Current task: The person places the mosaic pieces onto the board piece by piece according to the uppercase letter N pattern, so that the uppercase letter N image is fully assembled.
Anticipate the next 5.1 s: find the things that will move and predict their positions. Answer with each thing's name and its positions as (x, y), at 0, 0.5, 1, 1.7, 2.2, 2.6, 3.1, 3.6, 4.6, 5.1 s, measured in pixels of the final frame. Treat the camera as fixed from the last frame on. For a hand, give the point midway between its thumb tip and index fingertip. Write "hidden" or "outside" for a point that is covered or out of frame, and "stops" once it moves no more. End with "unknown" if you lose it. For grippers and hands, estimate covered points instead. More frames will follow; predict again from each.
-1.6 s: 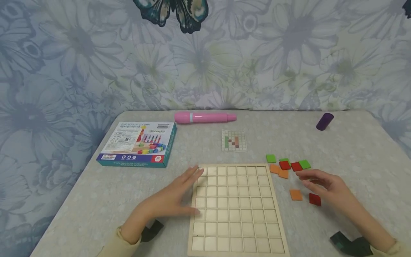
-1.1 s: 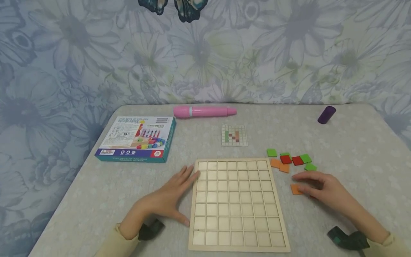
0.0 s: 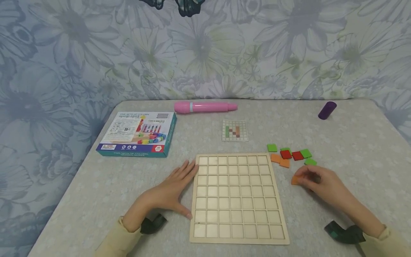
orange square tile: (297, 180) (272, 185) (247, 203) stops
red square tile: (315, 188) (315, 188) (315, 188) (315, 188) (315, 188) (315, 188) (315, 188) (309, 188) (250, 215) (249, 217)
right hand: (291, 178) (269, 181) (244, 199) (244, 201) (263, 188) (308, 181) (308, 188) (305, 186) (247, 213) (245, 214)

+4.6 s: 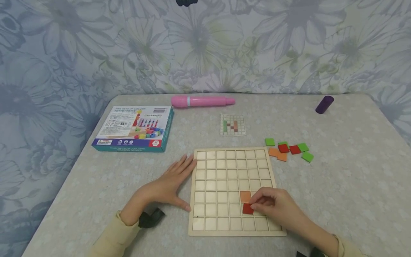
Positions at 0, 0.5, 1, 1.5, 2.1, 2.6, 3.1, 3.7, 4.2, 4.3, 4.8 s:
red square tile: (295, 149) (295, 149) (295, 149) (295, 149) (293, 150) (295, 154) (271, 164) (234, 189) (234, 197) stops
right hand: (245, 207) (244, 207) (264, 180) (290, 148) (288, 151) (290, 151) (266, 160) (228, 186) (227, 193) (228, 194) (266, 148)

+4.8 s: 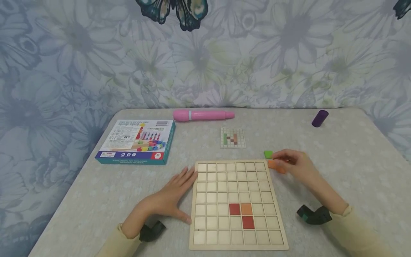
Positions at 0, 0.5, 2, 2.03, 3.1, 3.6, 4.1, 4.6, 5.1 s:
red square tile: (281, 160) (281, 160) (234, 179) (232, 181) (223, 196) stops
right hand: (266, 160) (277, 160) (233, 177) (231, 178) (219, 194) (219, 196) (226, 183) (278, 166) (277, 172)

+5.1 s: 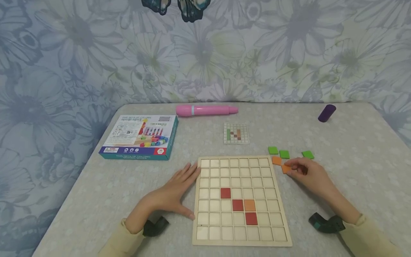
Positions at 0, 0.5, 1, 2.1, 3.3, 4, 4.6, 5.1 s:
orange square tile: (286, 168) (288, 169) (284, 168) (250, 187) (248, 193) stops
right hand: (281, 168) (282, 168) (279, 165) (247, 184) (245, 191) (245, 189) (245, 190) (257, 173)

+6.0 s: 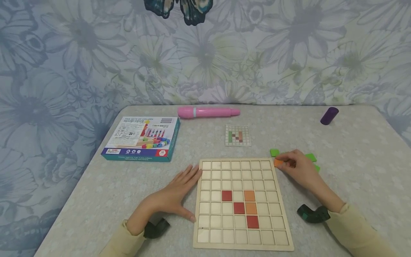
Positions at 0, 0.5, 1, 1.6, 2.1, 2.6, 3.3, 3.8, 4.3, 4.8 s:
orange square tile: (279, 163) (279, 164) (280, 161) (280, 160) (251, 177) (249, 182) stops
right hand: (273, 162) (273, 163) (273, 162) (272, 157) (247, 174) (245, 181) (245, 182) (245, 182) (244, 182) (292, 162)

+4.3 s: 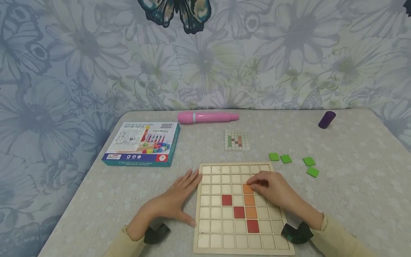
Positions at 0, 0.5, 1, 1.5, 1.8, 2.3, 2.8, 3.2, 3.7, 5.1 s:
green square tile: (313, 172) (312, 172) (312, 172) (311, 172) (303, 173) (234, 193) (215, 215) (215, 224) stops
right hand: (244, 186) (291, 166) (307, 172) (308, 172) (299, 170) (233, 190) (213, 211) (212, 221) (213, 223) (207, 229)

